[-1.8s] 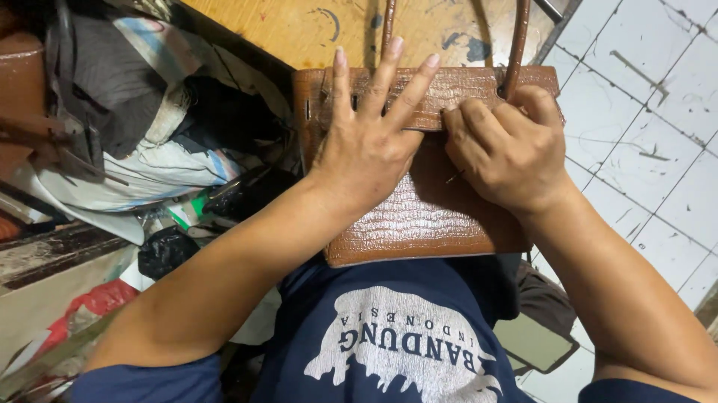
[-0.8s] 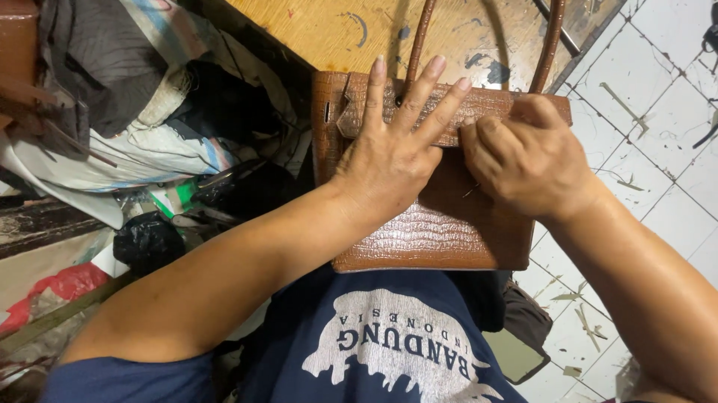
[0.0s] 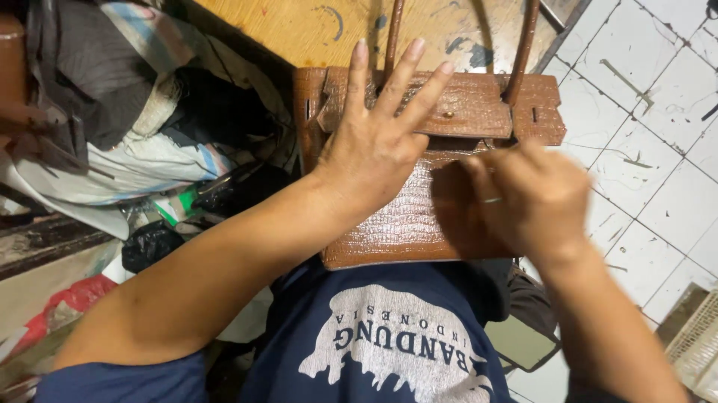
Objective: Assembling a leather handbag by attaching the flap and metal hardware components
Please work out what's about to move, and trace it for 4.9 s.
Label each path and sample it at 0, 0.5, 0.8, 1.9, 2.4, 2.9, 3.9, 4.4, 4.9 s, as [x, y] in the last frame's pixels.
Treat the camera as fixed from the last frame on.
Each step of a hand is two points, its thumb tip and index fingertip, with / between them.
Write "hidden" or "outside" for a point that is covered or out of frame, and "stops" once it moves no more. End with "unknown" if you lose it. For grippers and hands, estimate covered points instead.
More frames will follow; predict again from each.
thin metal marking pen: [491, 200] [465, 184] [465, 185] [468, 186] [468, 190] [472, 187] [470, 185] [465, 179] [465, 177]
left hand: [401, 138]/[396, 145] [425, 144]/[407, 144] [424, 141]/[404, 149] [415, 164]/[407, 152] [467, 116]/[461, 119] [430, 121]/[439, 107] [435, 112]/[444, 106] [435, 121]/[446, 118] [435, 142]/[472, 99]
right hand: [478, 149]/[485, 148] [465, 151]/[473, 159] [466, 150]/[473, 159] [478, 146]/[476, 123] [477, 150]/[479, 127] [482, 149]/[478, 125] [488, 156]/[471, 120] [481, 147]/[468, 121] [476, 144]/[474, 115]

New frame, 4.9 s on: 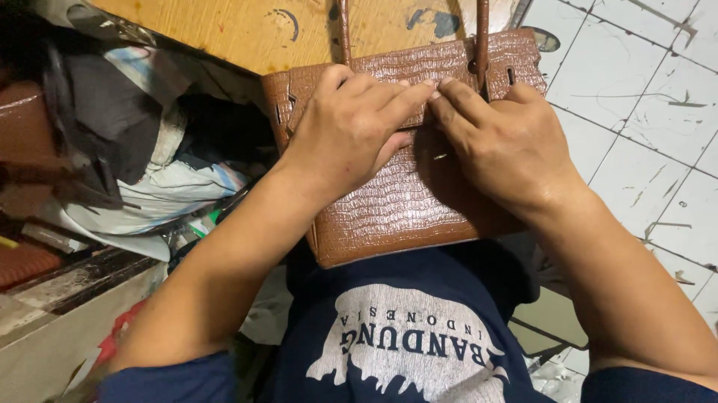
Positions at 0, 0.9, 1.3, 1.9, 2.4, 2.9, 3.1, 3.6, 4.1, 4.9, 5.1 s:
brown leather handbag: [409, 151] [408, 155] [405, 158] [399, 160] [411, 163] [444, 176] [452, 170] [469, 167] [459, 182] [339, 151] [349, 148]
thin metal marking pen: [442, 156] [450, 165] [464, 164] [486, 162] hidden hidden hidden hidden hidden [429, 138] [432, 147]
left hand: [407, 125]/[429, 73] [408, 121]/[419, 93] [410, 111]/[417, 97] [403, 116]/[409, 102] [414, 114]/[428, 98] [412, 133]/[430, 106] [416, 126]/[436, 88] [438, 126]/[460, 98] [421, 140]/[441, 109] [340, 91]/[350, 78] [358, 87]/[366, 76]
right hand: [447, 119]/[438, 88] [437, 112]/[438, 96] [525, 135]/[510, 120] [454, 147]/[449, 133] [650, 193]/[659, 168] [498, 125]/[476, 124] [473, 118]/[464, 115] [409, 127]/[407, 132] [496, 96]/[482, 107] [394, 126]/[392, 110] [400, 127]/[397, 112]

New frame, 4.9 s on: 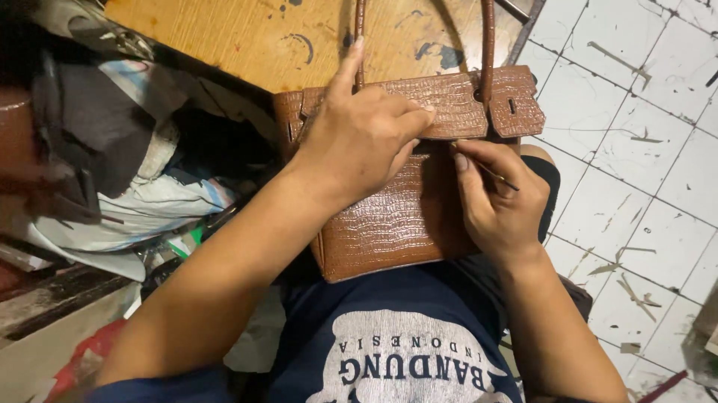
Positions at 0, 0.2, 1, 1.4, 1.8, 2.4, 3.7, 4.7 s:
brown leather handbag: [407, 174] [415, 172] [422, 172] stops
left hand: [418, 122]/[429, 113] [433, 121]/[442, 113] [445, 120]/[447, 117] [444, 118]/[448, 115] [443, 121]/[454, 110] [441, 122]/[451, 112] [438, 127]/[454, 113] [428, 133]/[454, 116]
right hand: [462, 158]/[464, 145] [467, 160]/[469, 147] [474, 162]/[475, 151] [474, 162]/[474, 152] [474, 161]/[475, 150] [479, 158]/[480, 150] [475, 160]/[476, 150] [470, 159]/[478, 154]

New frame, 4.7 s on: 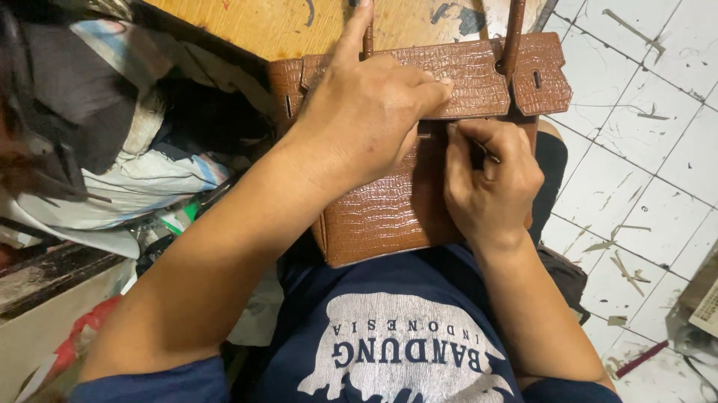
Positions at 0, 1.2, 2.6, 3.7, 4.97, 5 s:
thin metal marking pen: [485, 151] [468, 155] [466, 155] [470, 155] hidden hidden
right hand: [457, 134]/[467, 129] [442, 143]/[445, 133] [442, 141]/[445, 134] [443, 141]/[446, 134] [613, 175]/[624, 165] [596, 176]/[604, 170]

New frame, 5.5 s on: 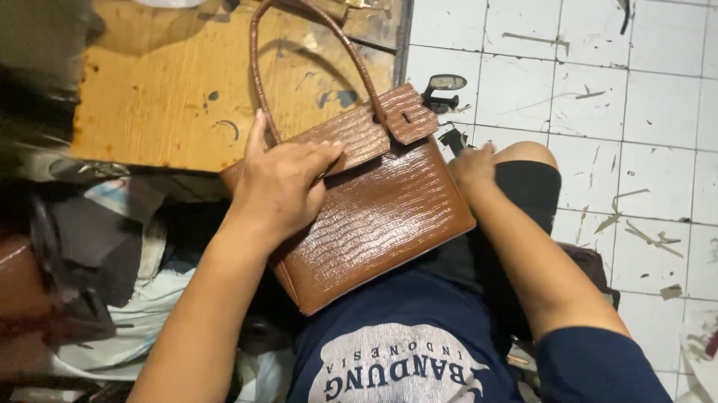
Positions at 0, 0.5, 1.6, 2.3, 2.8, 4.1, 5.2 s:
brown leather handbag: [350, 201] [368, 197] [378, 203] [387, 187] [361, 182] [350, 185] [352, 188]
left hand: [316, 176]/[336, 145] [326, 174]/[346, 144] [320, 191]/[340, 158] [332, 177]/[350, 145] [328, 160]/[339, 134] [330, 158]/[328, 152] [334, 139]/[338, 140]
right hand: [478, 158]/[479, 157] [506, 135]/[523, 124] [479, 166]/[486, 168] [520, 116]/[520, 115] [349, 217]/[358, 170] [328, 202]/[348, 171] [330, 213]/[345, 178]

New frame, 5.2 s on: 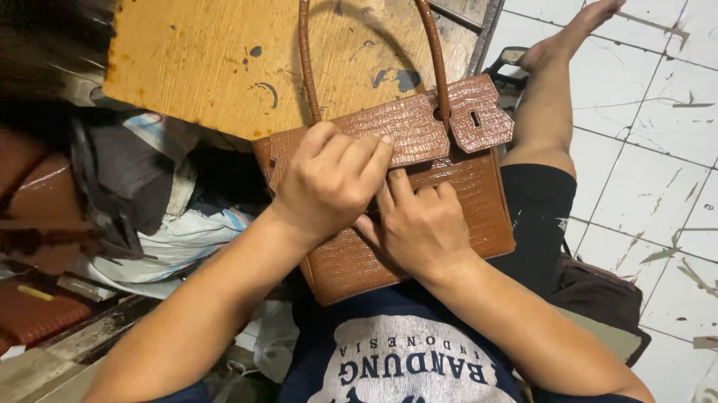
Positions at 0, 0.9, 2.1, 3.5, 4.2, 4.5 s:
left hand: [382, 143]/[386, 143] [386, 146]/[376, 144] [351, 165]/[364, 173] [361, 178]/[381, 152] [367, 189]/[376, 143] [375, 192]/[377, 158]
right hand: [361, 209]/[385, 175] [360, 212]/[385, 177] [371, 209]/[388, 177] [366, 212]/[382, 155] [376, 219]/[381, 162] [390, 229]/[411, 155]

